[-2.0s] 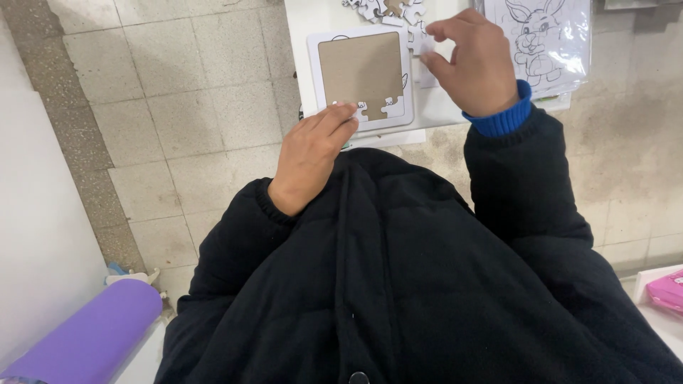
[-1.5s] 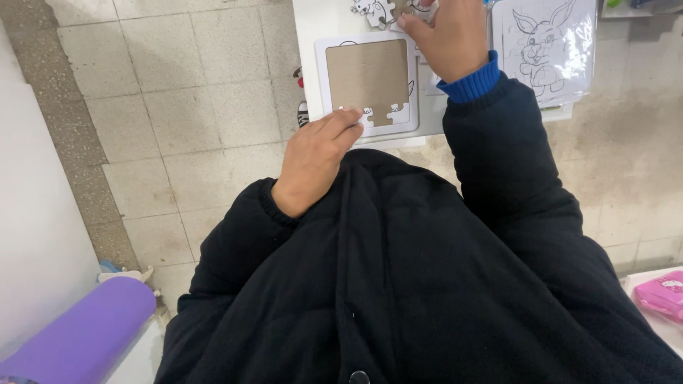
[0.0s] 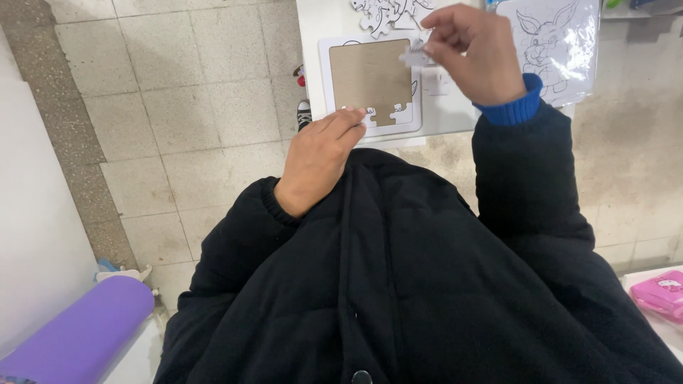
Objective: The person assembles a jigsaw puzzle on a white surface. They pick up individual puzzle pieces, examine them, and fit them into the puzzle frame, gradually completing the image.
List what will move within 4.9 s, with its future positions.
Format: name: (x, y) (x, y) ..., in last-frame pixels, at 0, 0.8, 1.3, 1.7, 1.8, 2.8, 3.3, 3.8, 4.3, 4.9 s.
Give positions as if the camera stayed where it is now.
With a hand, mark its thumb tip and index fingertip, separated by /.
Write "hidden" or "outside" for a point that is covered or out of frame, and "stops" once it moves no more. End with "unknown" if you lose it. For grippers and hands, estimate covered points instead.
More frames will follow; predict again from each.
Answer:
white edge puzzle piece with feet drawing: (416, 57) (376, 114) (379, 113) (380, 112) (380, 111) (382, 113) (385, 110) (386, 110) (383, 115) (379, 121)
left hand: (350, 140)/(360, 128) (358, 138)/(362, 121) (360, 135)/(363, 120) (362, 138)/(370, 114) (363, 139)/(370, 113) (361, 141)/(371, 117) (382, 147)/(382, 99) (373, 138)/(383, 107) (376, 138)/(382, 109) (364, 146)/(371, 120)
right hand: (433, 39)/(435, 29) (386, 112)/(382, 101) (392, 105)/(390, 96) (394, 110)/(388, 99) (398, 111)/(390, 97) (406, 112)/(399, 98) (395, 122)/(396, 95) (397, 125)/(402, 103) (405, 116)/(396, 108) (401, 141)/(384, 114)

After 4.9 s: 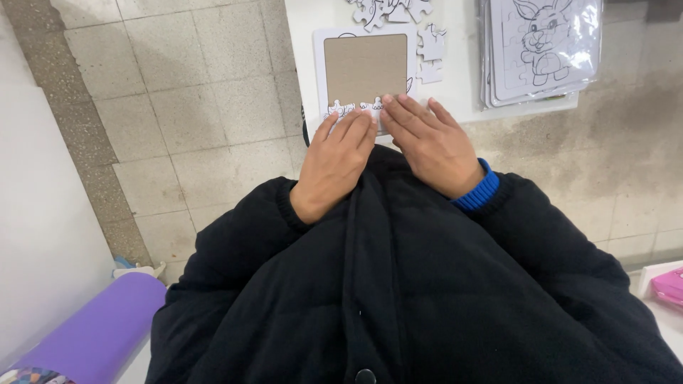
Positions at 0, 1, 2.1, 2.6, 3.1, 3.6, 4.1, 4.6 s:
white straight-sided puzzle piece: hidden hidden (401, 8) (384, 61) (362, 75) (366, 80) (354, 109) (416, 20)
left hand: (365, 145)/(371, 118) (367, 150)/(380, 127) (368, 158)/(380, 133) (362, 152)/(372, 129) (364, 155)/(368, 133) stops
right hand: (402, 139)/(384, 112) (407, 15)/(418, 0) (395, 7)/outside (397, 59)/(398, 43) (384, 76)/(382, 59) (371, 89)/(359, 47) (355, 97)/(344, 72) (425, 25)/(421, 4)

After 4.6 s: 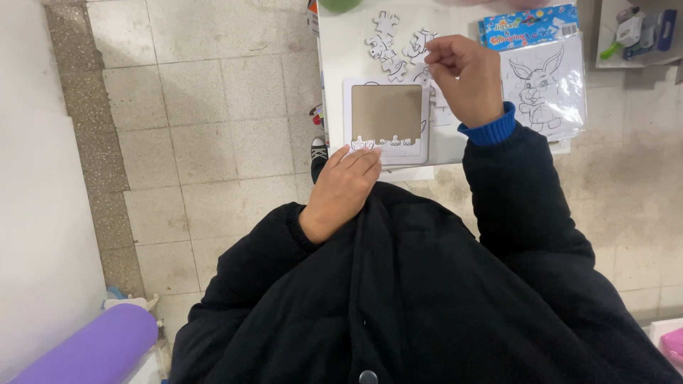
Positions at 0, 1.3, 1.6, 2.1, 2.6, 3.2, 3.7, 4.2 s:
white puzzle piece with tail drawing: hidden (391, 56) (392, 59) (395, 81) (377, 128) (371, 126) (414, 117) (417, 120)
left hand: (368, 176)/(376, 162) (374, 175)/(385, 161) (374, 175)/(385, 162) (375, 176)/(383, 162) (369, 172)/(374, 158) (372, 170)/(373, 159) (379, 174)/(384, 148) (388, 171)/(394, 139)
right hand: (431, 68)/(428, 50) (412, 48)/(413, 17) (396, 74)/(392, 45) (403, 82)/(394, 54) (382, 124)/(377, 115) (375, 121)/(372, 111) (418, 111)/(412, 103) (417, 120)/(413, 110)

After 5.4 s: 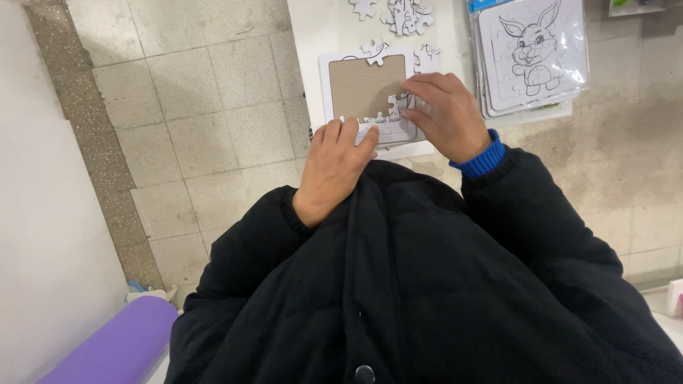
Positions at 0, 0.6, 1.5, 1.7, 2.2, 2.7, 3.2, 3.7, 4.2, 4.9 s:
white puzzle piece with sparse lines: (427, 59) (427, 59) (427, 59) (427, 59) (427, 59) (427, 59) (427, 59) (427, 59) (427, 59) (428, 73)
left hand: (372, 156)/(375, 127) (372, 157)/(375, 129) (370, 153)/(374, 128) (369, 154)/(374, 128) (370, 154)/(371, 129) (367, 151)/(366, 127) (354, 153)/(359, 129) (359, 145)/(361, 136) (360, 149)/(365, 141) (360, 146)/(369, 135)
right hand: (406, 112)/(405, 84) (404, 100)/(398, 79) (400, 102)/(392, 82) (399, 106)/(394, 94) (401, 143)/(396, 129) (399, 138)/(396, 112) (400, 150)/(392, 115) (402, 144)/(390, 118) (430, 76)/(428, 57) (435, 77)/(435, 61)

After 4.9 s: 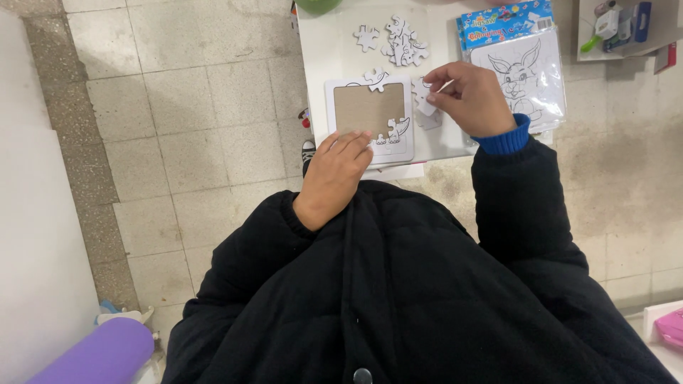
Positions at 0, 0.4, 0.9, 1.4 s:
right hand: (430, 97)/(430, 83) (425, 95)/(421, 81) (425, 92)/(423, 75) (402, 74)/(395, 42)

